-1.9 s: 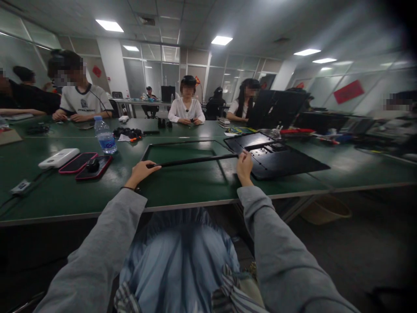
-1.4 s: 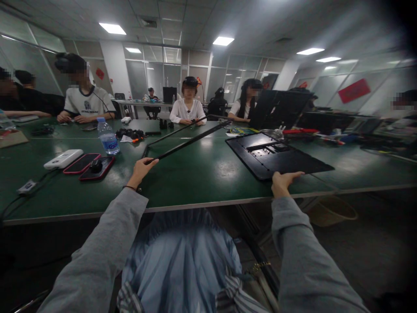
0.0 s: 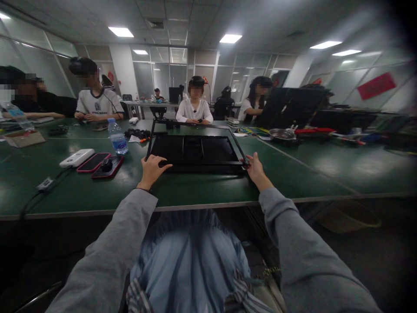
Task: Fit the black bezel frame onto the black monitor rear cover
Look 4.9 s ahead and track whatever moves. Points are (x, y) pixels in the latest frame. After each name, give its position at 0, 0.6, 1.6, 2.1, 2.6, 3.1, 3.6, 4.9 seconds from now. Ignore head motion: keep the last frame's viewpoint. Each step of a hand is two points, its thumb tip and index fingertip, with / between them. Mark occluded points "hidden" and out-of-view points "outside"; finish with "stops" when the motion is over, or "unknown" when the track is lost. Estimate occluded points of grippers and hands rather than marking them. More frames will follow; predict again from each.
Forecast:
black bezel frame: (195, 143) (196, 150) (195, 152) (195, 152) (193, 152) (193, 153) (193, 153) (203, 153)
black monitor rear cover: (195, 150) (196, 152) (195, 153) (195, 153) (193, 153) (193, 153) (193, 154) (203, 154)
left hand: (170, 164)/(167, 161) (169, 168)/(165, 165) (166, 164)/(165, 166) (152, 162)/(150, 158) (150, 162)/(148, 158) (151, 162)/(149, 159) (151, 160)/(149, 159) (148, 162)/(142, 160)
right hand: (254, 152)/(246, 157) (242, 160)/(242, 157) (241, 162)/(241, 158) stops

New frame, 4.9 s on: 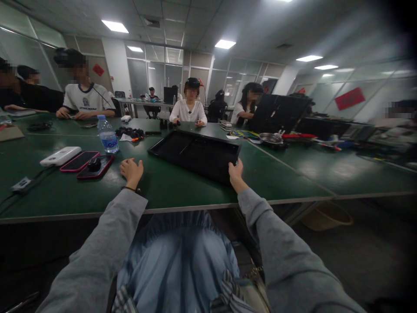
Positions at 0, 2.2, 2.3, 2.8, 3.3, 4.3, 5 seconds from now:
black bezel frame: (197, 154) (203, 139) (203, 138) (186, 142) (185, 140) (189, 138) (188, 137)
black monitor rear cover: (197, 155) (274, 158) stops
left hand: (140, 162)/(134, 160) (145, 155)/(130, 151) (146, 155)/(130, 151) (141, 152)/(141, 156) (138, 157)/(137, 153) unknown

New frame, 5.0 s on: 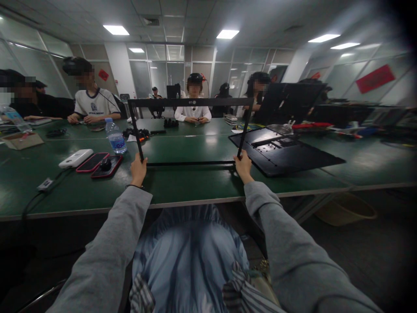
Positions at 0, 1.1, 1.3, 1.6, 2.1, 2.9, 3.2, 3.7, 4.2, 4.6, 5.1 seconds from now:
black bezel frame: (191, 134) (195, 134) (191, 135) (205, 134) (197, 134) (191, 140) (193, 153) stops
left hand: (146, 159)/(143, 153) (149, 160)/(146, 155) (146, 160)/(143, 155) (157, 160)/(155, 155) (150, 158)/(148, 155) (147, 159)/(143, 158) (148, 160)/(147, 164) (147, 156)/(145, 156) (160, 160)/(150, 154) (162, 166)/(155, 159) (163, 167)/(158, 161)
right hand: (235, 155)/(238, 151) (239, 157)/(242, 151) (235, 156)/(238, 151) (247, 156)/(250, 152) (240, 155)/(243, 150) (237, 155)/(239, 150) (239, 157)/(238, 153) (238, 154)/(236, 154) (236, 153)/(237, 154) (236, 155)/(236, 155) (238, 159)/(236, 156)

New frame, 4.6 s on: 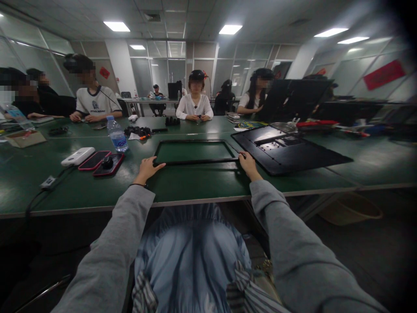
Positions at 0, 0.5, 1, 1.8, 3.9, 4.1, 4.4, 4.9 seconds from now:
black bezel frame: (195, 150) (195, 152) (195, 152) (195, 153) (196, 127) (197, 126) (199, 128) (199, 135)
black monitor rear cover: (285, 148) (285, 148) (285, 148) (285, 148) (209, 142) (207, 141) (200, 139) (199, 141)
left hand: (164, 164)/(156, 157) (165, 165)/(160, 159) (167, 166)/(164, 163) (166, 166)/(164, 164) (163, 145)/(158, 142) (166, 146)/(162, 143) (175, 149)/(170, 146) (175, 153)/(171, 150)
right hand: (239, 153)/(239, 153) (240, 157)/(239, 154) (241, 159)/(238, 156) (241, 159)/(237, 157) (241, 150)/(242, 140) unknown

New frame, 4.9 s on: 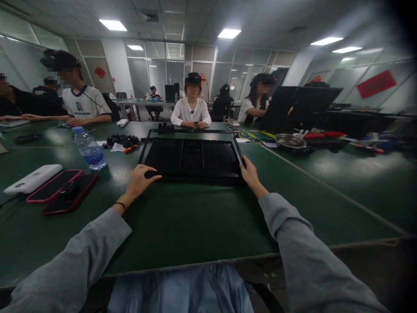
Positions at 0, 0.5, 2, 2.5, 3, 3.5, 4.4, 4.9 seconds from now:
left hand: (160, 176)/(156, 171) (161, 177)/(157, 173) (161, 174)/(158, 173) (146, 166)/(142, 161) stops

